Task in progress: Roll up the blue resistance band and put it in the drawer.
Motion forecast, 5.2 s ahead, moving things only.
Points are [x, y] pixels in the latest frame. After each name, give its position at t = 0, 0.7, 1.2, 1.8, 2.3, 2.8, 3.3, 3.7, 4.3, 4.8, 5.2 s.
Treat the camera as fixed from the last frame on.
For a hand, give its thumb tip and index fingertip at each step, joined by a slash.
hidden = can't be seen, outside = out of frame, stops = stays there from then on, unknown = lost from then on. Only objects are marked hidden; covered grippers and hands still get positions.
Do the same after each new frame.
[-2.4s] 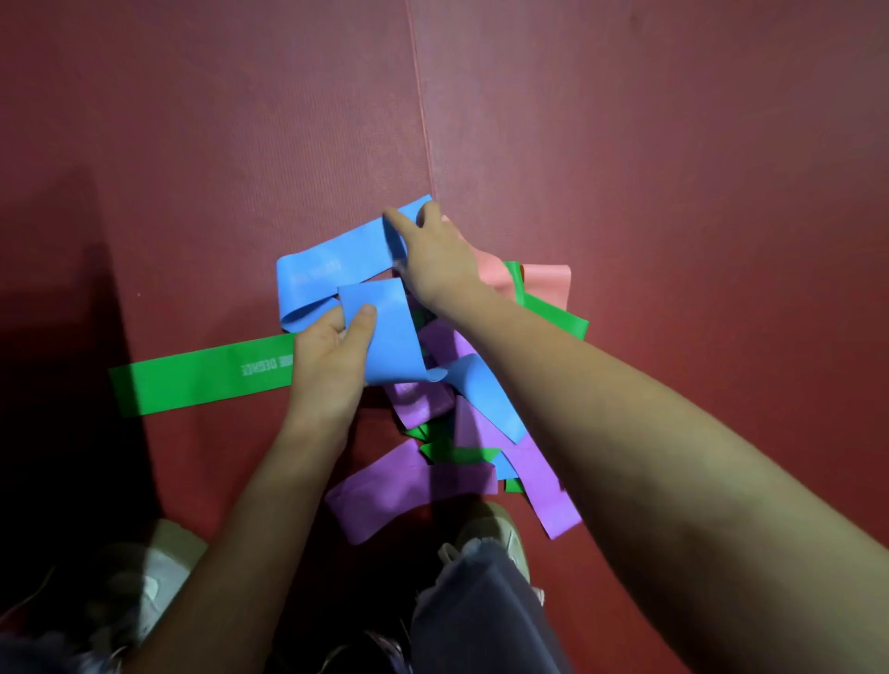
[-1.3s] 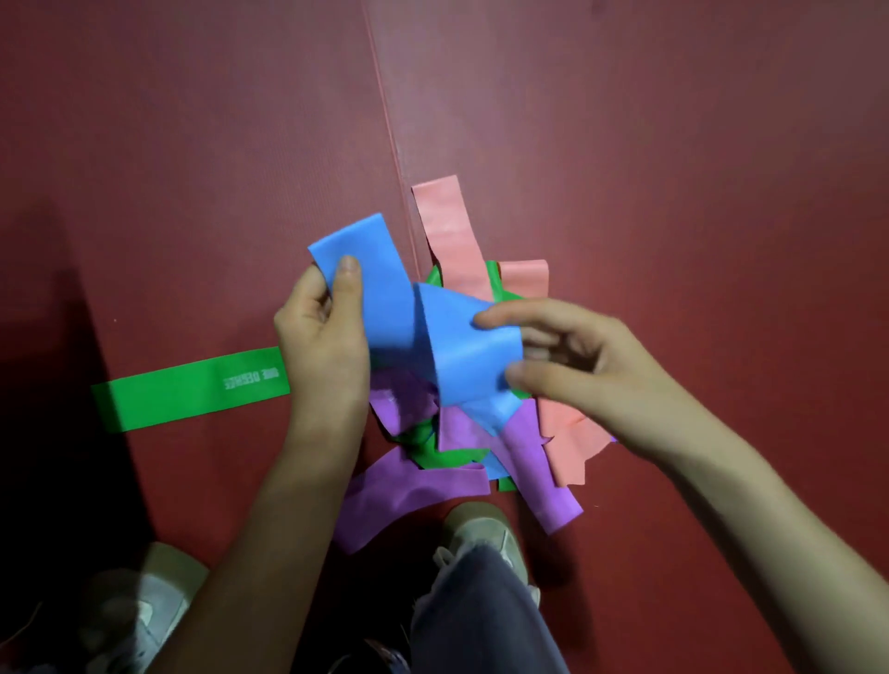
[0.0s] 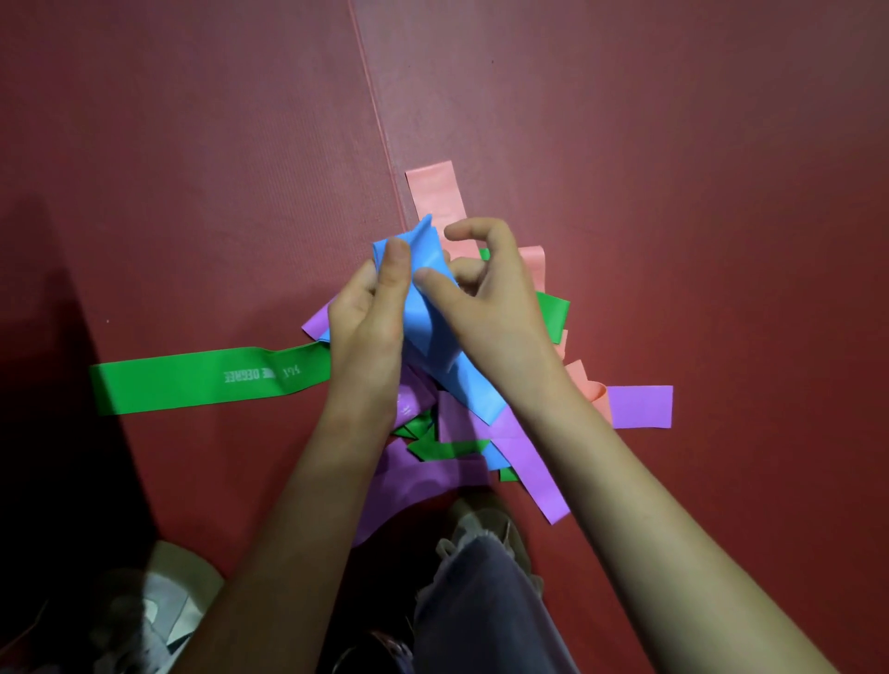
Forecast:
blue resistance bands: [433, 320] [406, 288] [382, 271] [394, 293] [422, 320] [413, 338] [383, 330] [445, 321] [539, 363] [516, 349] [488, 350]
left hand: [400, 234]/[430, 260] [364, 228]/[394, 224] [328, 220]/[356, 196] [351, 228]/[369, 224] [409, 280]/[426, 286] [404, 310]/[427, 306] [373, 298]/[386, 297] [444, 292]/[462, 280] [541, 373]/[578, 345] [524, 355]/[544, 351] [486, 359]/[513, 362]
right hand: [419, 274]/[445, 237] [431, 311]/[438, 319] [453, 272]/[446, 266] [540, 335]/[521, 332] [492, 384]/[471, 367] [490, 340]/[490, 343] [589, 272]/[589, 274] [611, 248]/[602, 243] [530, 279]/[527, 248] [574, 325]/[518, 288] [521, 323]/[515, 328]

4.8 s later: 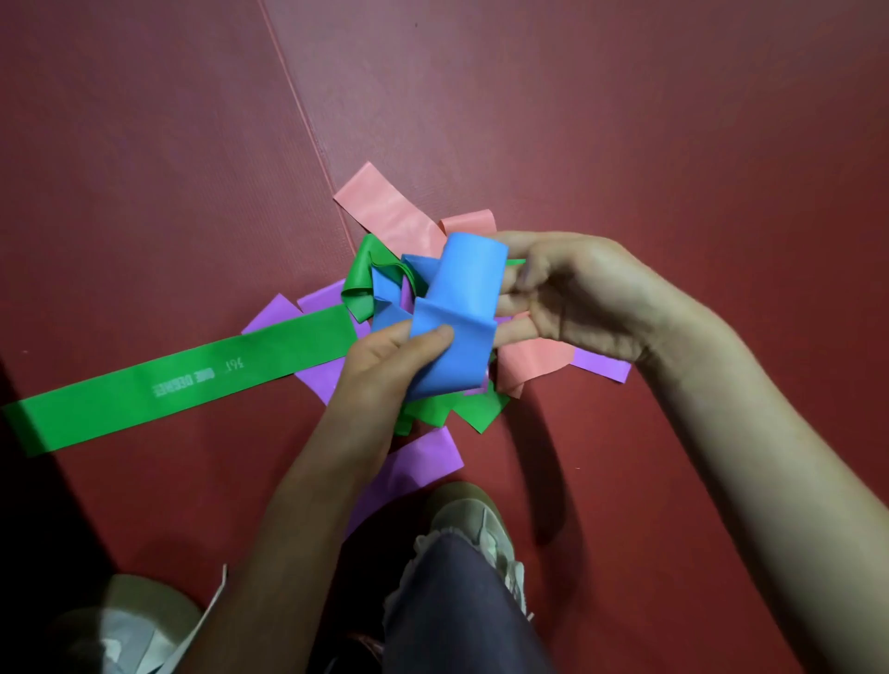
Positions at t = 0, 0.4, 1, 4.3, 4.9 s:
blue resistance bands: [454, 333] [427, 337] [372, 317] [73, 447] hidden
left hand: [463, 339]/[487, 332] [425, 348]/[453, 348] [349, 285]/[367, 275] outside/[87, 326] unknown
right hand: [512, 302]/[445, 268] [459, 304]/[454, 311] [434, 274]/[424, 268] [526, 375]/[519, 347] unknown

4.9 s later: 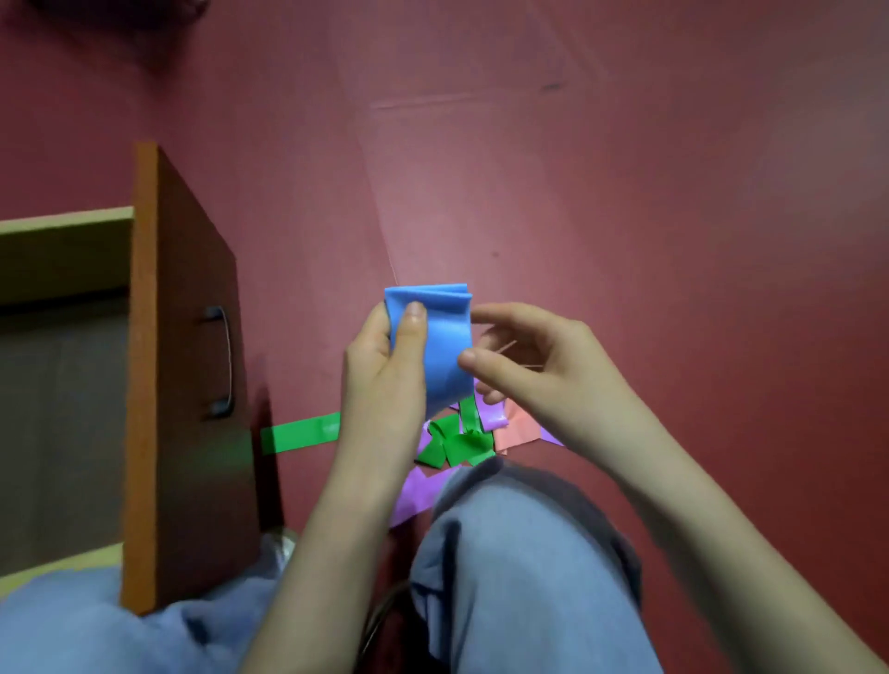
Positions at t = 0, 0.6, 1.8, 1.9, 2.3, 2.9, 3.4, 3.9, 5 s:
blue resistance bands: [439, 341] outside hidden hidden hidden outside outside outside outside
left hand: [415, 298]/[445, 310] [448, 592]/[493, 662] unknown
right hand: [449, 354]/[446, 322] [482, 641]/outside unknown

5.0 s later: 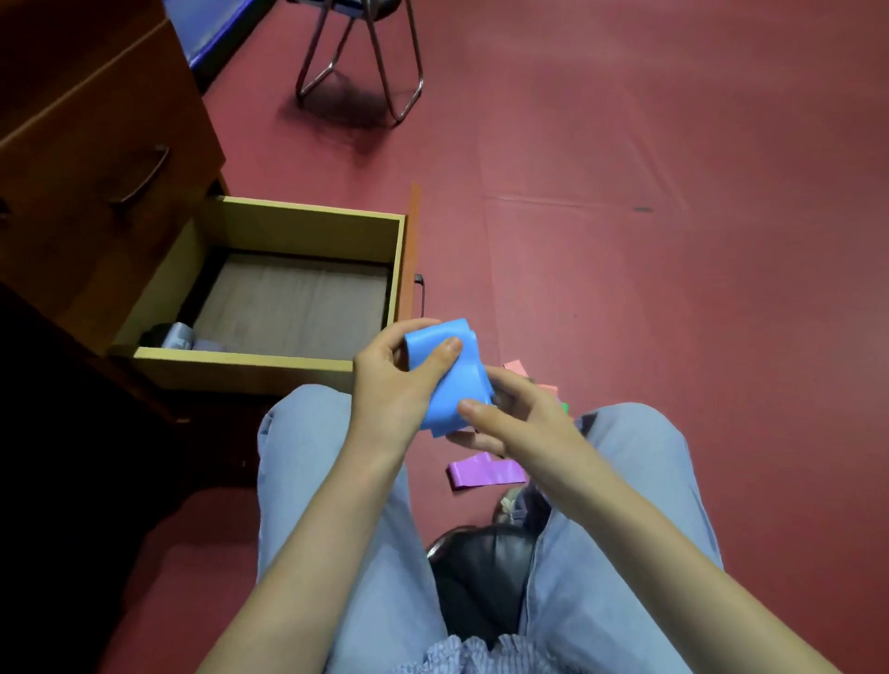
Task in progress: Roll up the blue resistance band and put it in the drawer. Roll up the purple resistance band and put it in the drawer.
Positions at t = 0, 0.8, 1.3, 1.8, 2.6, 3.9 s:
blue resistance bands: [450, 375] [245, 298] [202, 320] [200, 324] hidden hidden
purple resistance bands: [486, 471] [486, 471] [486, 471] [486, 471] [486, 471] [503, 443]
left hand: [454, 337]/[447, 323] [232, 299]/[227, 287] unknown
right hand: [450, 406]/[446, 370] [258, 303]/[266, 296] [210, 322]/[203, 318] [203, 320]/[208, 306] [554, 350]/[545, 341] [530, 419]/[523, 410]

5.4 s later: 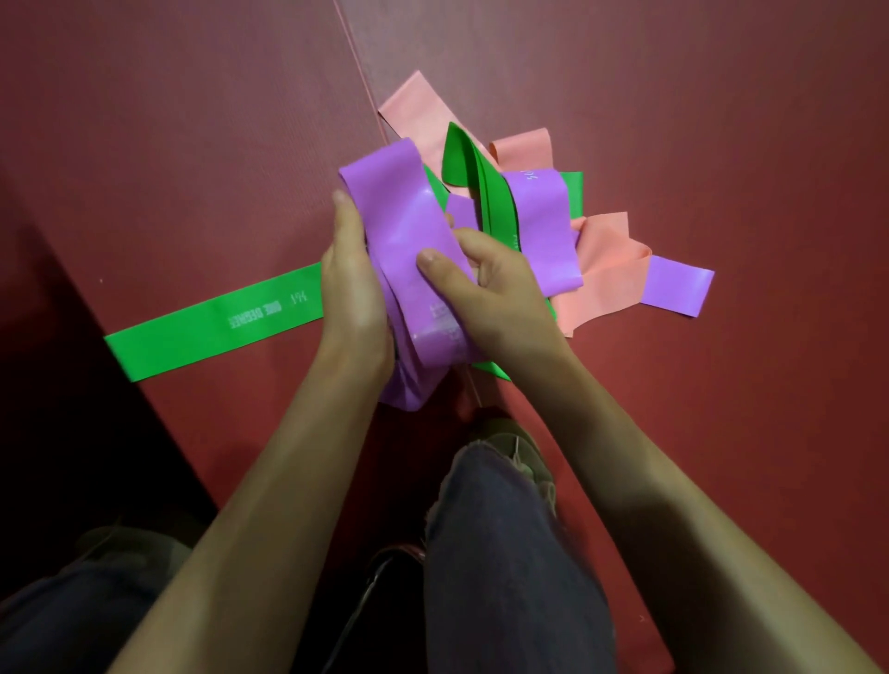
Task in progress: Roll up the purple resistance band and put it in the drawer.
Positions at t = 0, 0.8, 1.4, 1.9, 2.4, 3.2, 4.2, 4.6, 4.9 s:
purple resistance bands: [414, 264] [379, 238] [439, 275] [466, 274] [490, 306] [439, 279] [459, 285] [470, 262] [439, 257]
left hand: [345, 178]/[415, 200] [324, 149]/[354, 137] [428, 221]/[451, 209] [461, 223]/[494, 219] [501, 292]/[520, 302] [447, 244]/[494, 229] [456, 246]/[481, 230] [442, 223]/[445, 186] [429, 222]/[448, 199]
right hand: [416, 251]/[402, 241] [428, 332]/[450, 363] [561, 185]/[576, 184] [521, 184]/[545, 200] [537, 199]/[496, 223] [511, 199]/[499, 215] [521, 176]/[515, 174] [487, 220]/[492, 190] [450, 222]/[452, 178]

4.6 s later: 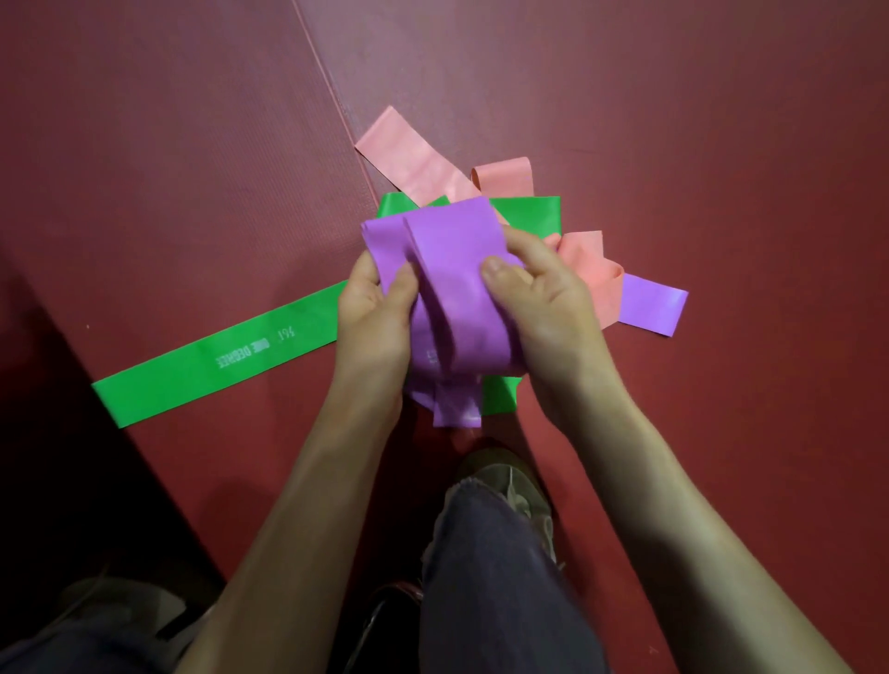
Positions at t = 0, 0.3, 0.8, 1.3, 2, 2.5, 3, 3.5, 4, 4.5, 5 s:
purple resistance bands: [451, 299] [421, 295] [416, 298] [391, 296] [377, 288] [410, 316] [413, 329] [430, 304] [429, 300] [421, 293] [374, 326]
left hand: [422, 263]/[423, 227] [409, 262]/[426, 240] [429, 269]/[443, 269] [370, 248]/[398, 244] [305, 223]/[339, 206] [381, 254]/[423, 264] [387, 273]/[421, 281] [395, 268]/[405, 262] [352, 231]/[442, 233] [402, 230]/[427, 244] [404, 278]/[446, 299]
right hand: [464, 261]/[466, 233] [428, 264]/[429, 221] [430, 282]/[424, 238] [407, 315]/[427, 258] [430, 319]/[433, 315] [484, 237]/[504, 217] [503, 242]/[514, 240] [460, 285]/[463, 283] [451, 290]/[452, 273] [450, 335]/[461, 316] [496, 443]/[486, 362]

